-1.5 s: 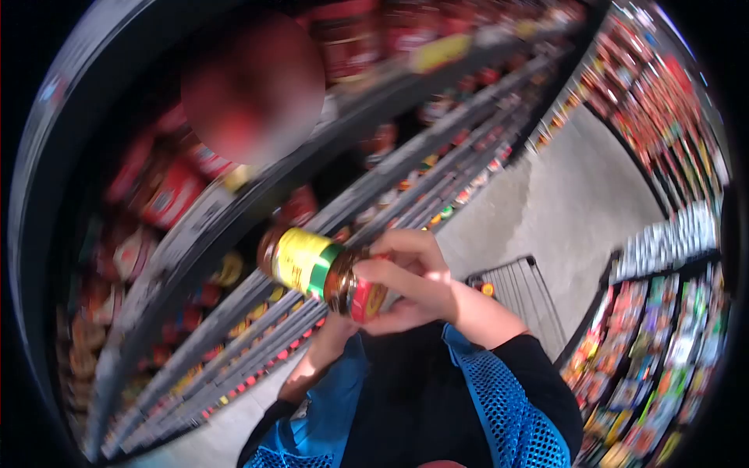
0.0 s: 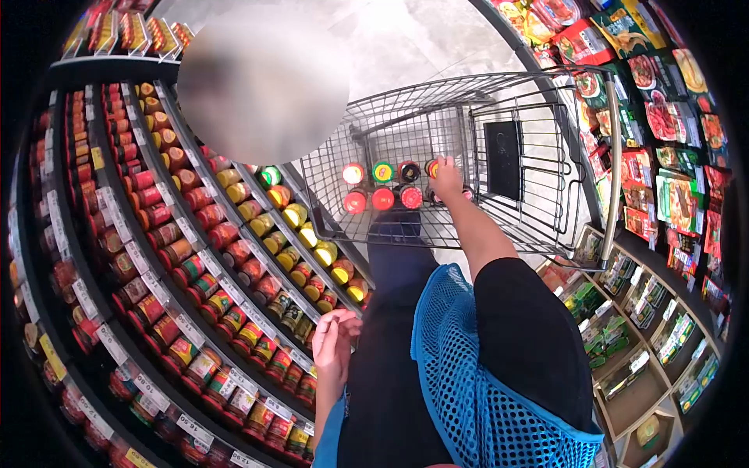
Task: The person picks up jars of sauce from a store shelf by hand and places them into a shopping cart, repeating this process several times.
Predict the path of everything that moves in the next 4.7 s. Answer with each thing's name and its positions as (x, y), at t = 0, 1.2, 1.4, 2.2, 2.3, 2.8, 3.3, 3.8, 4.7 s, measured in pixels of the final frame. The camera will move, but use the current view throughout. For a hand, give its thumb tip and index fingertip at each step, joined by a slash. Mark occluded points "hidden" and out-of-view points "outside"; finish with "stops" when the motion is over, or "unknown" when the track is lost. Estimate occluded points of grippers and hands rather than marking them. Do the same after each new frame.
sauce jar with yellow and green label: (435, 170) (438, 167) (437, 168) (439, 148) stops
wire shopping cart: (451, 164) (451, 164) (451, 164) (451, 164) (456, 176) (457, 203) (464, 206) (456, 244) (499, 268)
left hand: (333, 323)/(342, 312) (329, 328)/(339, 317) (326, 323)/(336, 313) (338, 353)/(346, 341) (349, 368)/(357, 356) (390, 423)/(397, 411) (427, 420)/(431, 409) (422, 447)/(425, 437) (418, 453)/(418, 445)
right hand: (435, 179)/(440, 159) (432, 180)/(438, 159) (431, 181)/(436, 160) (440, 186)/(441, 182) (429, 220)/(428, 212) (426, 267)/(418, 246) (438, 274)/(426, 261) (452, 298)/(441, 293) outside

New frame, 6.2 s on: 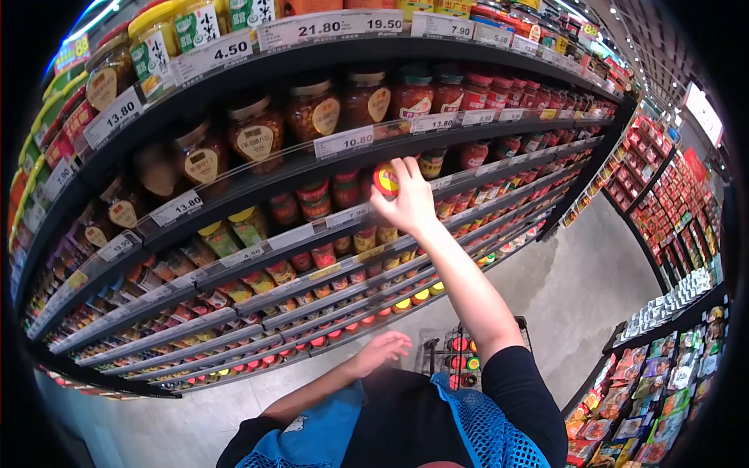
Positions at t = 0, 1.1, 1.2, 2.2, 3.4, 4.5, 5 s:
sauce jar with red and blue label: (387, 180) (522, 397) (504, 411) (462, 414) hidden hidden hidden
left hand: (400, 341)/(408, 341) (439, 371)/(442, 374) (441, 374)/(442, 378) (445, 394)/(441, 397) (379, 376)/(384, 376) (325, 359)/(334, 356) unknown
right hand: (376, 190)/(393, 161) (521, 391)/(533, 395) (503, 404)/(514, 411) (462, 411)/(471, 417) (497, 314)/(498, 298) (281, 212)/(297, 202) (292, 203)/(301, 189)

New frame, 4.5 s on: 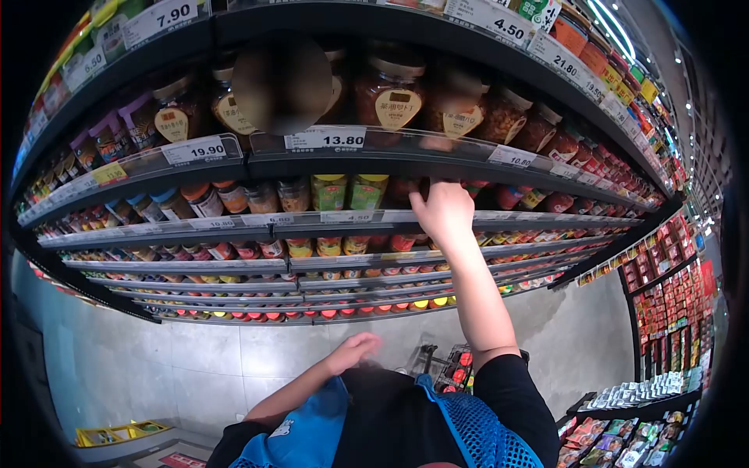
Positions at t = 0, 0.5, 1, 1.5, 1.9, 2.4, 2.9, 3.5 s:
sauce jar with red and green label: (433, 187) (439, 192) (450, 196) (469, 223) (550, 341) (498, 376) (487, 366) (487, 366)
right hand: (415, 190)/(432, 186) (433, 187)/(442, 177) (442, 201)/(460, 185) (478, 250)/(513, 227) (550, 347)/(569, 342) (503, 370)/(510, 377) (492, 360)/(498, 368) (491, 360)/(500, 368)

